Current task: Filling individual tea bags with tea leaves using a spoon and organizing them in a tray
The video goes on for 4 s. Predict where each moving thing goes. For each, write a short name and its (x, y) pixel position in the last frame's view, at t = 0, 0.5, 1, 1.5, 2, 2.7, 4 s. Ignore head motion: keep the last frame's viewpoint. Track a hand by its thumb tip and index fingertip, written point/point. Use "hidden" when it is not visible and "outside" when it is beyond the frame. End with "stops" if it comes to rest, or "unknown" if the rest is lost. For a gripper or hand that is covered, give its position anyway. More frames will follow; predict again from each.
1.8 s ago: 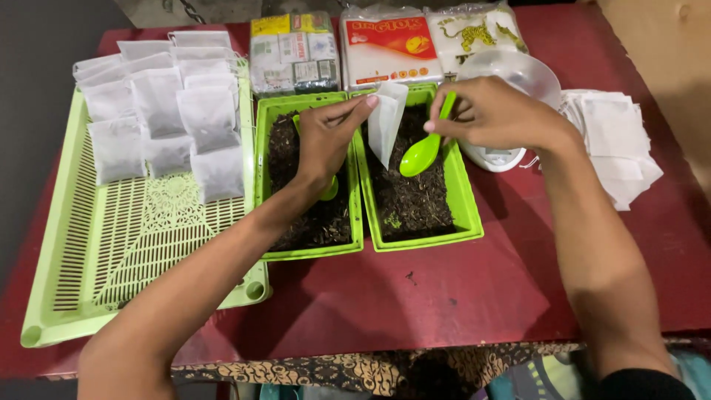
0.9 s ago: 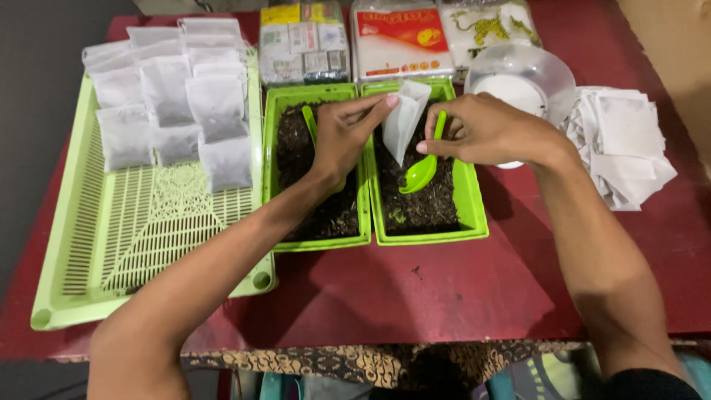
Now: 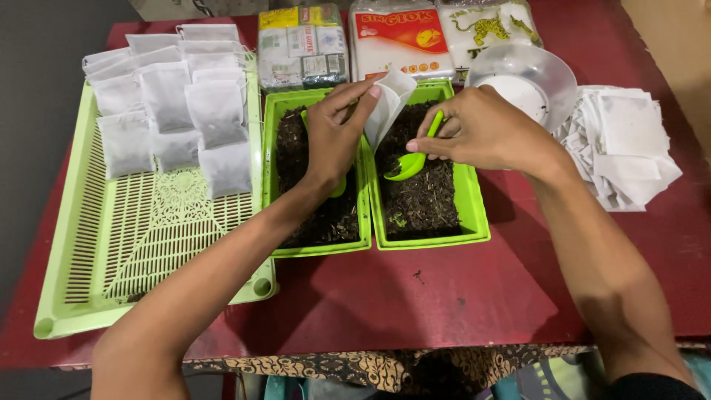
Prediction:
white drawstring tea bag: (386, 109) (391, 113) (393, 109) (399, 117) (404, 119) (394, 115) (408, 77)
green plastic spoon: (420, 152) (417, 153) (441, 134) (487, 64) (469, 58) (432, 155) (436, 184)
left hand: (379, 88)/(380, 75) (384, 95)/(385, 81) (379, 95)/(383, 84) (388, 98)/(390, 86) (391, 99)/(394, 86) (380, 94)/(390, 90) (387, 99)/(363, 82)
right hand: (417, 148)/(423, 144) (411, 149)/(415, 145) (446, 123)/(445, 122) (506, 55)/(513, 42) (471, 71)/(485, 46) (420, 133)/(418, 106) (409, 124)/(412, 104)

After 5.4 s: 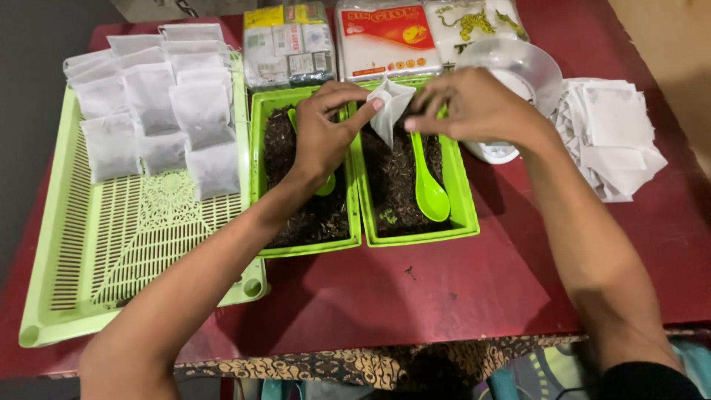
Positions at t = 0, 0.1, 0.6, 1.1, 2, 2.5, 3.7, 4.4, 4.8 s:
white drawstring tea bag: (389, 109) (386, 110) (372, 98) (369, 100) (369, 101) (373, 104) (366, 98) stops
green plastic spoon: (425, 179) (425, 179) (423, 149) (419, 115) (412, 115) (448, 59) (423, 84) (411, 113) (412, 111)
left hand: (380, 103)/(374, 94) (376, 101)/(371, 93) (358, 88)/(354, 71) (356, 90)/(357, 70) (357, 90)/(356, 71) (360, 90)/(354, 81) (351, 82)/(348, 76) (352, 85)/(349, 80) (349, 82)/(345, 74)
right hand: (406, 131)/(416, 116) (408, 154)/(411, 135) (414, 123)/(423, 110) (423, 115)/(420, 101) (421, 115)/(421, 106) (466, 56)/(472, 38) (434, 83)/(431, 69) (417, 117)/(416, 103) (419, 108)/(417, 97)

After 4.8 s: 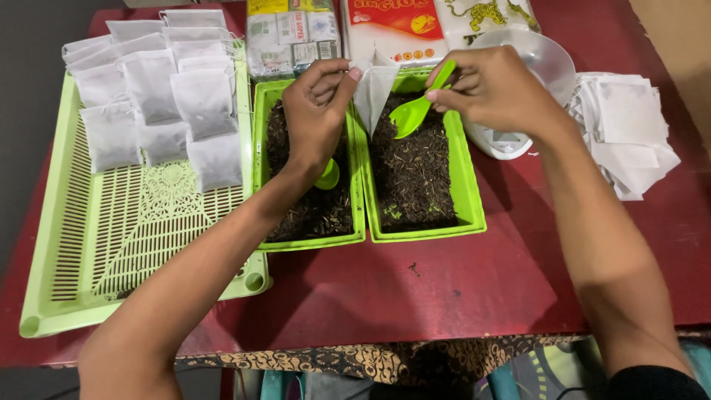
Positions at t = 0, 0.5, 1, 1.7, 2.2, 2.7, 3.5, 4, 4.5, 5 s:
white drawstring tea bag: (373, 93) (386, 97) (390, 103) (380, 104) (388, 90) (387, 59) (395, 117) (390, 80) (393, 90) (389, 111)
green plastic spoon: (422, 104) (467, 35) (444, 39) (423, 136) (414, 152) stops
left hand: (358, 74)/(354, 65) (374, 84)/(371, 72) (376, 84)/(374, 71) (367, 84)/(375, 68) (354, 78)/(375, 66) (392, 106)/(387, 88) (394, 123)/(393, 88) (394, 106)/(394, 98) (388, 95)/(372, 91) (383, 97)/(379, 86)
right hand: (429, 102)/(427, 90) (488, 21)/(508, 5) (454, 44)/(469, 32) (424, 125)/(409, 89) (408, 105)/(400, 93) (403, 106)/(401, 82) (428, 123)/(400, 90) (398, 108)/(393, 88) (405, 105)/(409, 105) (408, 96)/(404, 88)

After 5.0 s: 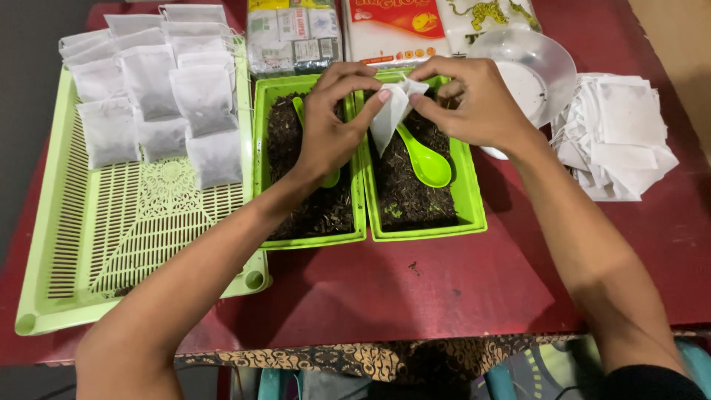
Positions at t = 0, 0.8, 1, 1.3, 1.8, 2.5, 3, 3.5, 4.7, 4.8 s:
white drawstring tea bag: (391, 111) (370, 86) (375, 86) (372, 86) (379, 90) (386, 100) (381, 97) (384, 98) (390, 100) (392, 99)
green plastic spoon: (414, 151) (436, 125) (448, 93) (448, 68) (432, 75) (445, 169) (432, 108) (453, 99) (462, 85) (472, 64)
left hand: (385, 97)/(382, 85) (363, 78)/(354, 63) (362, 77)/(357, 67) (361, 77)/(358, 70) (371, 85)/(368, 75) (375, 89)/(374, 78) (367, 85)/(365, 69) (374, 86)/(372, 80) (376, 86)/(377, 76) (379, 88)/(379, 77)
right hand: (410, 95)/(406, 87) (422, 107)/(445, 103) (441, 70)/(471, 75) (451, 49)/(466, 28) (427, 90)/(438, 83) (419, 156)/(418, 119) (413, 93)/(440, 80) (449, 84)/(455, 83) (473, 59)/(474, 60) (489, 37)/(490, 37)

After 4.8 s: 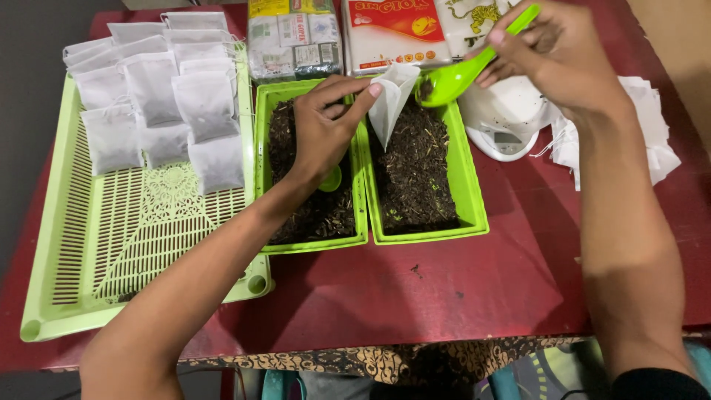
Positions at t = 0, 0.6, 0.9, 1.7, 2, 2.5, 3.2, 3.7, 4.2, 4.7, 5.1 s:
white drawstring tea bag: (391, 102) (390, 114) (387, 112) (395, 108) (409, 69) (483, 36) (547, 44) (520, 61) (532, 69) (521, 77) (513, 83)
green plastic spoon: (471, 67) (454, 47) (442, 55) (431, 178) stops
left hand: (378, 91)/(378, 81) (385, 98)/(381, 85) (381, 94)/(378, 84) (381, 97)/(393, 76) (404, 113)/(404, 95) (469, 80)/(464, 57) (521, 81)/(511, 76) (511, 97)/(494, 95) (514, 90)/(497, 90) (493, 97)/(488, 82) (492, 98)/(487, 70)
right hand: (487, 40)/(489, 39) (464, 43)/(472, 34) (447, 66)/(452, 57) (410, 128)/(400, 117) (421, 93)/(422, 95) (488, 62)/(483, 42) (552, 66)/(565, 81) (530, 70)/(558, 86) (525, 77)/(528, 72) (534, 83)/(557, 41) (559, 82)/(571, 45)

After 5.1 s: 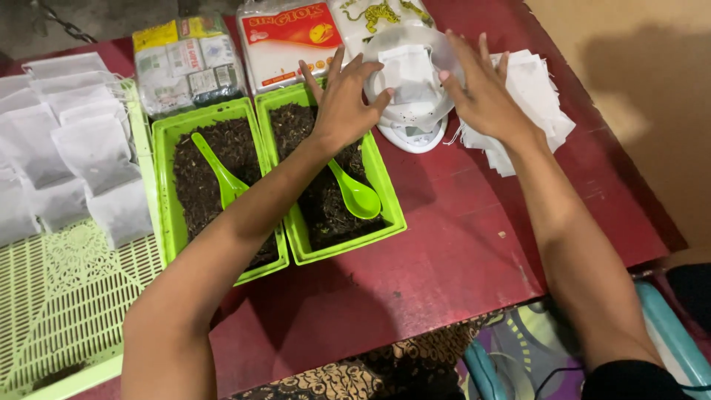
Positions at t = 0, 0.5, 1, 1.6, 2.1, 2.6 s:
left hand: (392, 95)/(383, 68) (394, 86)/(396, 69) (406, 84)/(402, 101) (403, 100)/(404, 96) (401, 97)/(403, 87) (404, 99)/(403, 96)
right hand: (441, 72)/(449, 33) (439, 79)/(445, 40) (424, 96)/(419, 88) (424, 100)/(417, 91) (434, 103)/(428, 90) (432, 90)/(419, 93)

